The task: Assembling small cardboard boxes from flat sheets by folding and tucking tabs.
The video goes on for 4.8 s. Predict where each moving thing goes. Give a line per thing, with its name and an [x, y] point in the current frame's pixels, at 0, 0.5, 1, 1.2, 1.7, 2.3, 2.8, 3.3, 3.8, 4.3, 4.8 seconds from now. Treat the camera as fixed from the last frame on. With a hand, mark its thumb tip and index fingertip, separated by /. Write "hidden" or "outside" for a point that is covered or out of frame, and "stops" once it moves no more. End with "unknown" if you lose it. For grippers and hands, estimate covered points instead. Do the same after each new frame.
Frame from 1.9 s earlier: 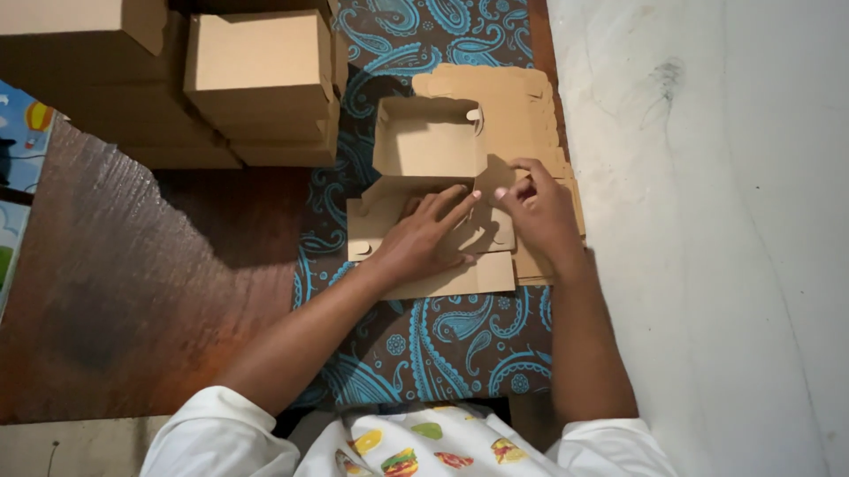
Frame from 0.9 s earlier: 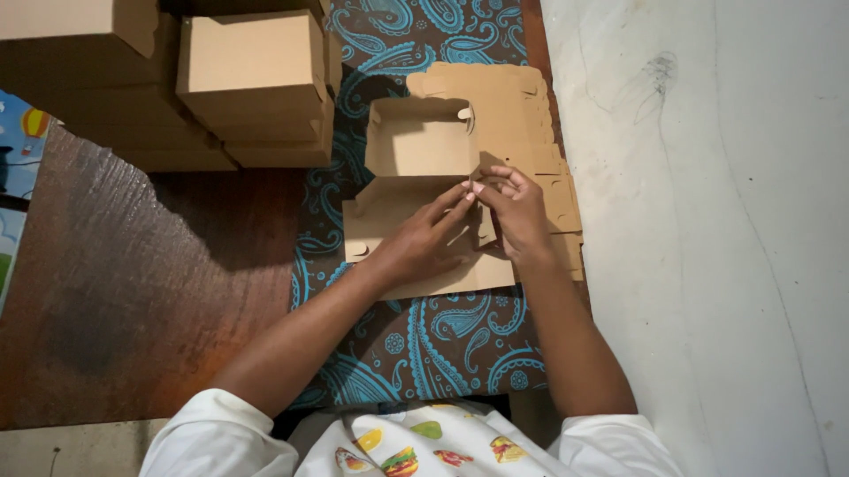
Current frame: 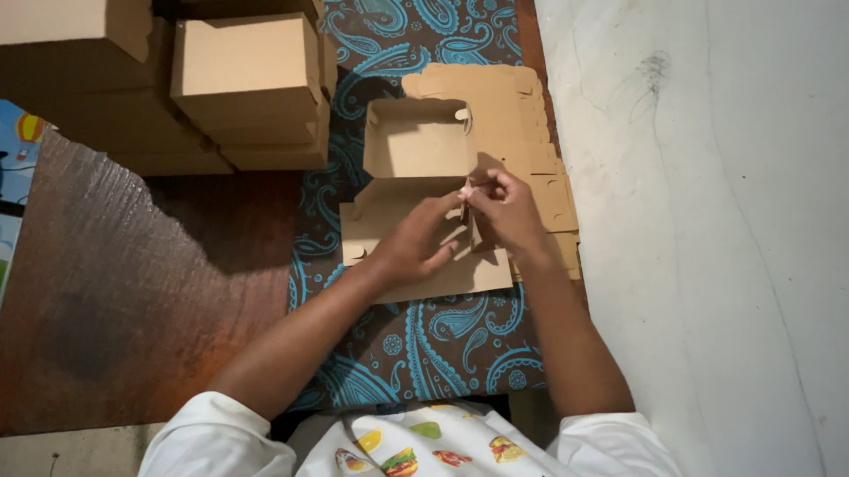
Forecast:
small brown cardboard box with hinged lid: [419, 186] [441, 174] [447, 174] [442, 176] [457, 174] [445, 181] [438, 181] [437, 182] [441, 182] [437, 184] [424, 168]
left hand: [456, 248]/[468, 198] [384, 193]/[372, 176] [389, 193]/[382, 181] [406, 197]/[402, 188] [388, 205]/[377, 186] [391, 184]/[384, 175] [387, 186]/[379, 180] [385, 188]/[382, 180] [383, 180]/[384, 178] [398, 186]/[391, 189] [437, 203]/[427, 192]
right hand: [459, 197]/[469, 180] [491, 188]/[493, 165] [394, 233]/[388, 192] [398, 218]/[402, 176] [426, 186]/[429, 187] [403, 210]/[406, 194] [396, 205]/[392, 183] [395, 206]/[391, 185] [406, 199]/[404, 179] [404, 210]/[397, 193] [484, 193]/[487, 164]

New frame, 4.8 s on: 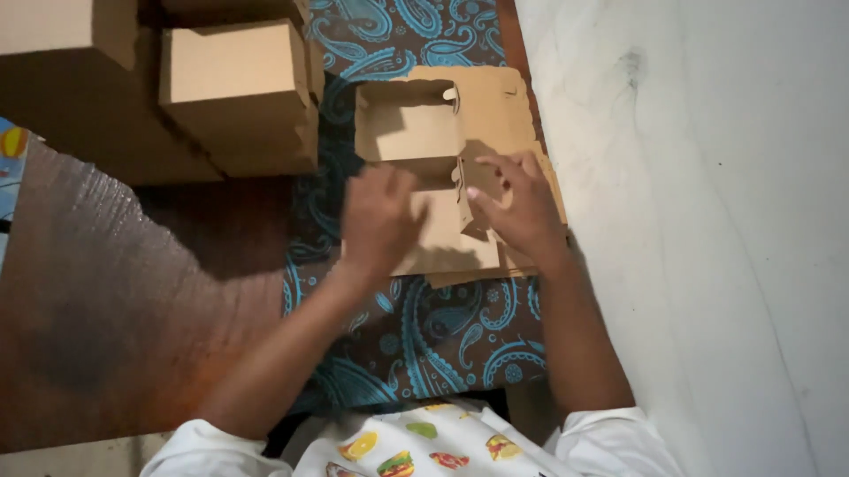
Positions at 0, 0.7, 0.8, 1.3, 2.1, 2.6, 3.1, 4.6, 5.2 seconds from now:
small brown cardboard box with hinged lid: [413, 170] [416, 166] [415, 165] [417, 168] [414, 153] [416, 152] [408, 155] [412, 151] [433, 157]
left hand: [427, 204]/[417, 192] [491, 264]/[489, 254] [493, 268]/[490, 254] [489, 267]/[489, 251] [470, 209]/[467, 194] [471, 206]/[469, 199] [457, 204]/[463, 179] [390, 209]/[391, 218] [385, 214]/[389, 214]
right hand: [472, 192]/[474, 163] [482, 207]/[463, 202] [483, 208]/[463, 203] [485, 206]/[464, 204] [468, 197]/[473, 177] [474, 196]/[481, 182] [466, 201]/[465, 180] [423, 217]/[428, 226] [397, 230]/[395, 220]

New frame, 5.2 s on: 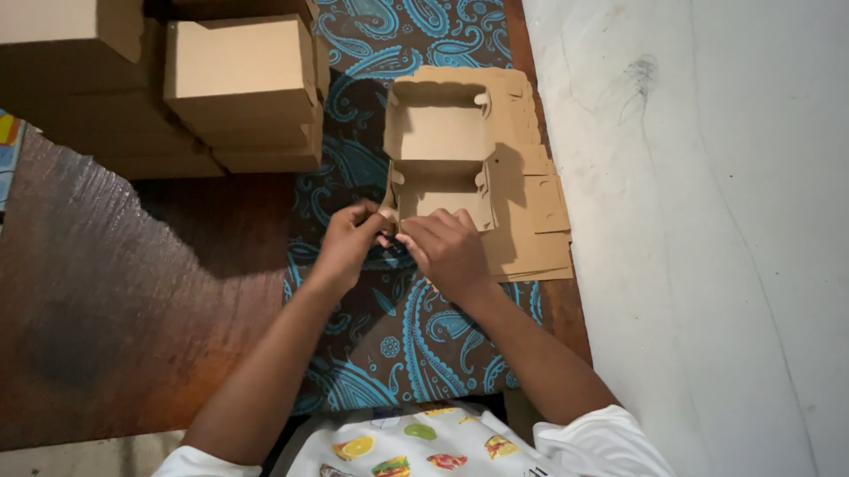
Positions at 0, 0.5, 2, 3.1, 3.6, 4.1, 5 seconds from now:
small brown cardboard box with hinged lid: [439, 162] [442, 165] [435, 161] [427, 177] [432, 176] [429, 180] [429, 198]
left hand: [389, 217]/[393, 217] [397, 219]/[399, 220] [392, 223]/[389, 220] [385, 183]/[361, 179] [378, 163]/[376, 131] [367, 178]/[371, 139] [384, 225]/[395, 179]
right hand: [401, 234]/[400, 224] [406, 227]/[402, 220] [411, 229]/[405, 222] [500, 162]/[506, 150] [492, 168]/[498, 136] [496, 172]/[496, 135] [480, 216]/[461, 186]

